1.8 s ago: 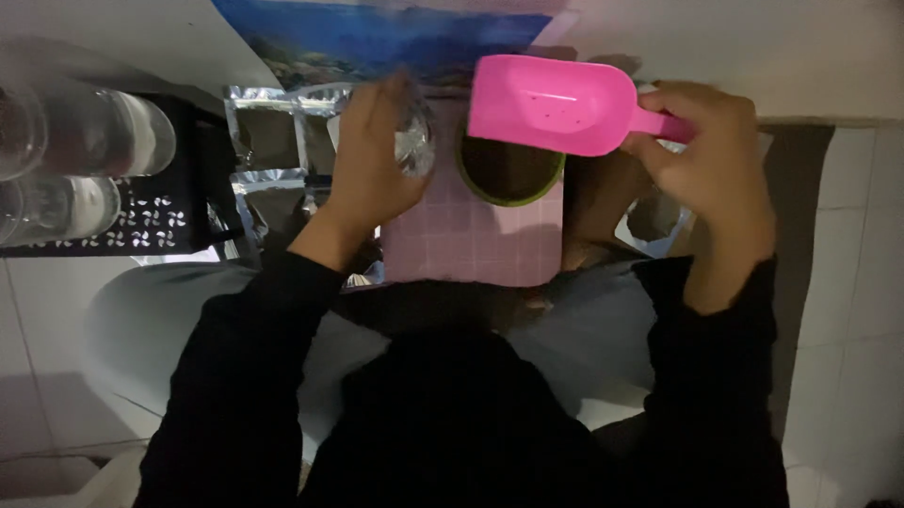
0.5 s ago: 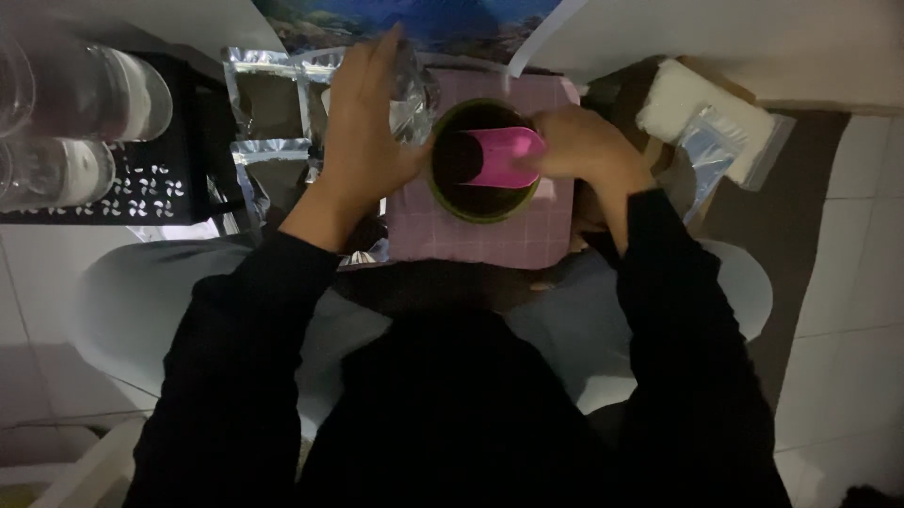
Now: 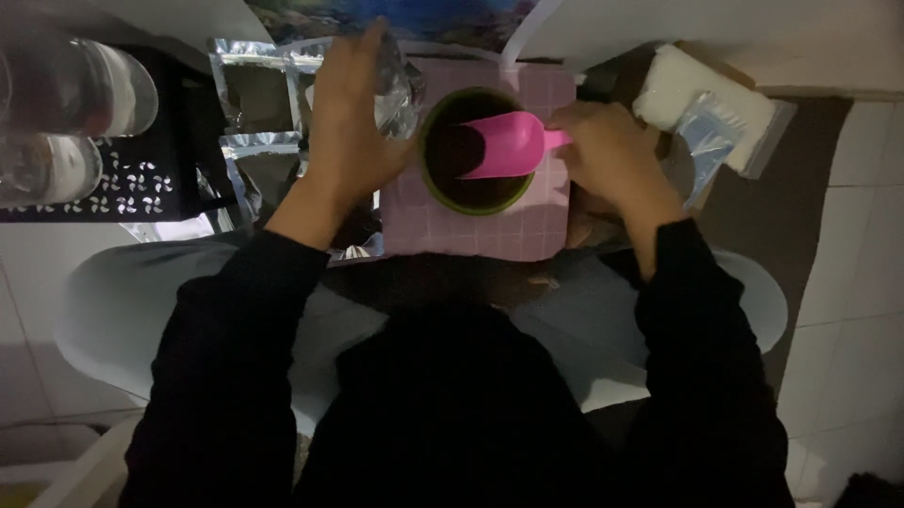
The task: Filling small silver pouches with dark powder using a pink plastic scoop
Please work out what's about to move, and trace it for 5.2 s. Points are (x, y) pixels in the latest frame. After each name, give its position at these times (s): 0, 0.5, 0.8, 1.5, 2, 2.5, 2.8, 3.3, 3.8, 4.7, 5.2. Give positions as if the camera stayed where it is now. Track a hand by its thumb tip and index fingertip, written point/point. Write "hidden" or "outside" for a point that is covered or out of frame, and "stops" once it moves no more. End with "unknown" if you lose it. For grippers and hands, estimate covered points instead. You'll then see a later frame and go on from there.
pink plastic scoop: (508, 145) (533, 147) (558, 140) (574, 99) (537, 86) (525, 88) (526, 90) (527, 91) (527, 92) (522, 98) (523, 99)
silver foil pouch: (394, 93) (393, 94) (397, 93) (410, 106) stops
left hand: (439, 113)/(383, 22) (432, 117)/(380, 23) (447, 113)/(391, 20) (438, 138)/(412, 32) (452, 130)/(411, 33) (444, 126)/(408, 33) (451, 124)/(401, 27) (439, 126)/(403, 28) (430, 121)/(402, 26) (438, 130)/(400, 22) (437, 128)/(399, 24)
right hand: (561, 148)/(544, 124) (595, 159)/(586, 138) (617, 156)/(614, 141) (647, 117)/(652, 98) (623, 100)/(623, 86) (618, 97)/(617, 83) (621, 98)/(614, 88) (620, 100)/(615, 83) (622, 102)/(618, 84) (615, 107)/(614, 88) (621, 101)/(612, 94)

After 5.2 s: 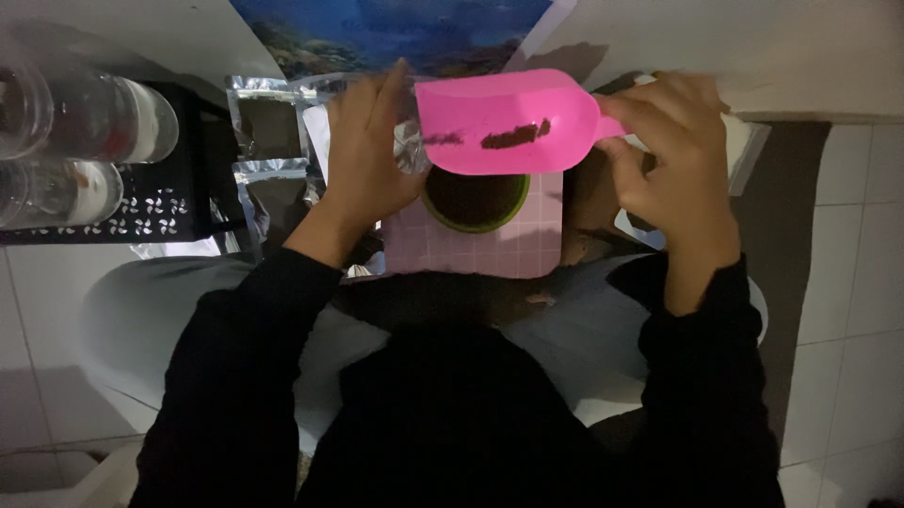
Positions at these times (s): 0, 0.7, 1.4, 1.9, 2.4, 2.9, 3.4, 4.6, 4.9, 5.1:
pink plastic scoop: (513, 123) (514, 124) (510, 124) (507, 121) (506, 123) (519, 126) (497, 182) (494, 175) (505, 173) (510, 171)
silver foil pouch: (407, 135) (407, 136) (408, 137) (411, 139) (415, 142) (416, 140) (425, 143) (406, 136) stops
left hand: (436, 152)/(401, 60) (439, 149)/(403, 63) (437, 157)/(402, 66) (440, 156)/(403, 65) (442, 159)/(407, 69) (441, 156)/(409, 72) (446, 159)/(418, 85) (437, 142)/(390, 72) stops
right hand: (600, 123)/(592, 117) (601, 127)/(596, 113) (606, 127)/(595, 114) (606, 128)/(586, 121) (621, 125)/(587, 128) (618, 143)/(600, 124) (554, 184)/(567, 188) (556, 175)/(552, 162) (552, 174)/(550, 156) (552, 170)/(547, 155)

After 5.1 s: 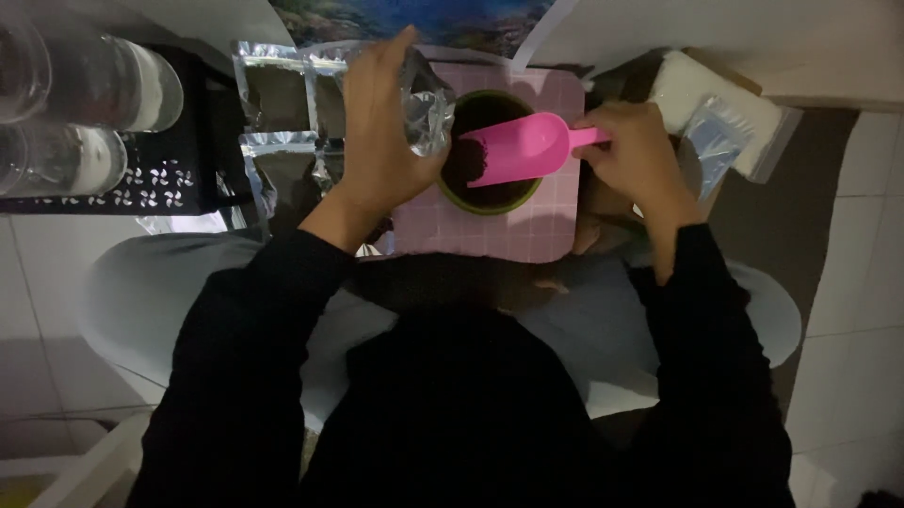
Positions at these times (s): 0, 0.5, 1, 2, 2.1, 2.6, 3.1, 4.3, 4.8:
pink plastic scoop: (525, 148) (555, 136) (581, 110) (534, 89) (535, 86) (539, 86) (532, 89) (527, 91) (515, 101)
right hand: (570, 148)/(566, 132) (601, 153)/(610, 132) (666, 128)/(658, 106) (643, 81)/(627, 86) (649, 82)/(629, 80) (640, 85)/(633, 75) (649, 84)/(628, 80) (653, 94)/(624, 84) (638, 94)/(606, 102)

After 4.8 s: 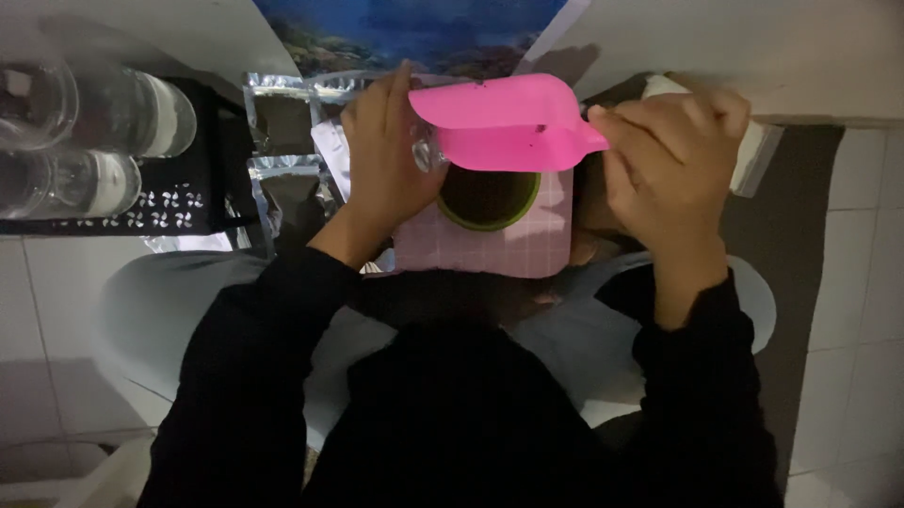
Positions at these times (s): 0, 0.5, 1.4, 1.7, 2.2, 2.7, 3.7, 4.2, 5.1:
pink plastic scoop: (506, 124) (507, 123) (507, 168) (502, 173) (531, 169) (574, 140) (541, 117) (528, 113) (527, 115)
silver foil pouch: (424, 138) (422, 137) (421, 123) (421, 123) (421, 119) (425, 123) (428, 138) stops
right hand: (619, 116)/(590, 124) (613, 121)/(587, 122) (564, 179)/(550, 157) (550, 185)/(545, 163) (579, 184)/(585, 162) (642, 161)/(639, 138) (642, 119)/(632, 104) (631, 112)/(613, 103) (635, 111)/(617, 103)

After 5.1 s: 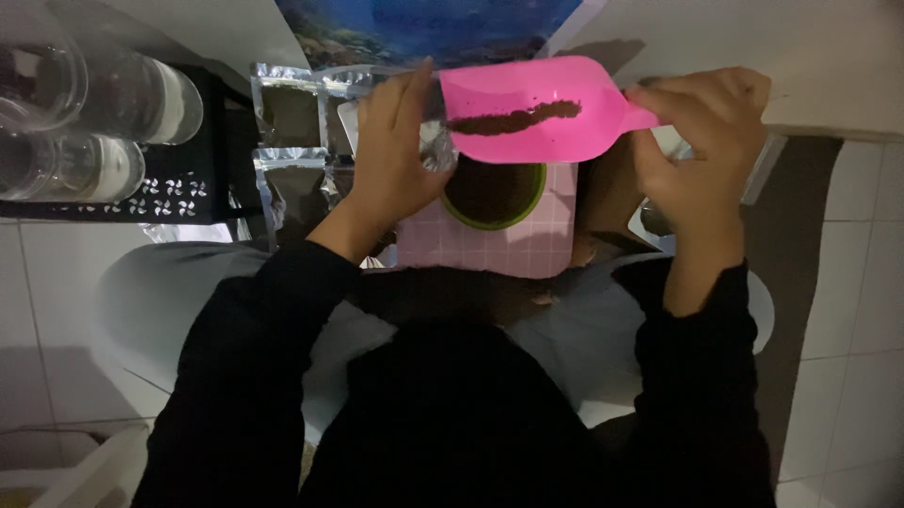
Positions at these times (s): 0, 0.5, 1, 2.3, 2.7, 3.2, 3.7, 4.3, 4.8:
pink plastic scoop: (540, 111) (532, 118) (523, 120) (496, 163) stops
silver foil pouch: (434, 128) (432, 132) (434, 132) (373, 86) (380, 113) (403, 82) (398, 81) (411, 84) (404, 100)
left hand: (462, 152)/(426, 61) (462, 146)/(424, 64) (457, 151)/(425, 67) (435, 90)/(325, 39) (392, 82)/(333, 14) (336, 97)/(342, 133) (338, 98)/(351, 131) (334, 95)/(343, 132) (371, 109)/(326, 43)
right hand: (645, 112)/(628, 103) (642, 112)/(620, 107) (637, 119)/(613, 113) (472, 180)/(483, 105) (429, 142)/(424, 158) (482, 128)/(494, 65) (445, 144)/(466, 87) (465, 146)/(481, 111) (455, 145)/(452, 137)

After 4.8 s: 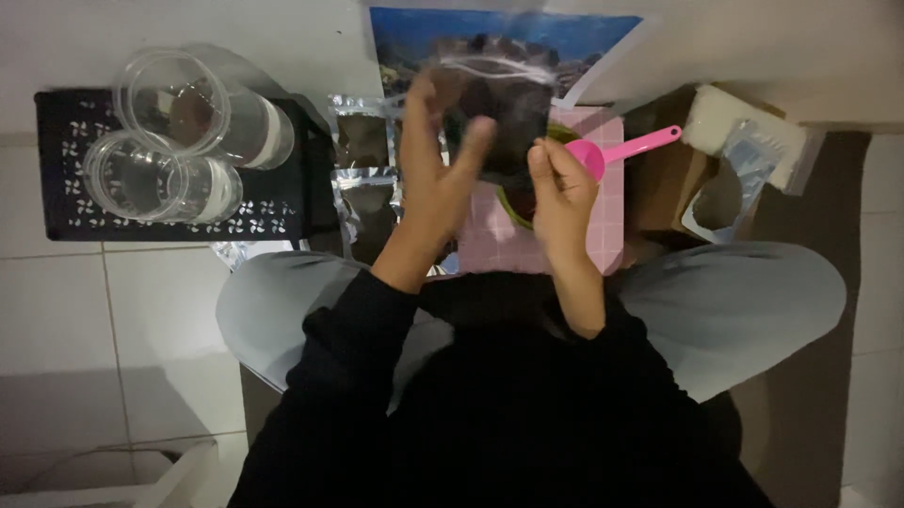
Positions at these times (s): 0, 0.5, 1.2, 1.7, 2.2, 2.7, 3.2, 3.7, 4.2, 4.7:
pink plastic scoop: (590, 158) (590, 158) (576, 172) (597, 165) (613, 161) (640, 135) (635, 107) (622, 112) (621, 109) (623, 104)
silver foil pouch: (499, 113) (474, 137) (526, 128) (527, 146) (511, 141) (524, 150) (519, 141) stops
left hand: (486, 119)/(439, 68) (530, 148)/(442, 87) (551, 142)/(521, 90) (548, 170)/(520, 99) (535, 167)/(508, 92) (539, 177)/(525, 106) (541, 175)/(514, 96) (546, 168)/(510, 89) (546, 168)/(507, 89) (533, 175)/(504, 92)
right hand: (537, 151)/(529, 146) (504, 196)/(496, 186) (626, 184)/(642, 173) (638, 170)/(628, 163) (668, 170)/(662, 142) (697, 141)/(704, 119) (705, 119)/(707, 99) (707, 110)/(691, 102) (709, 104)/(689, 100) (700, 101)/(691, 95)

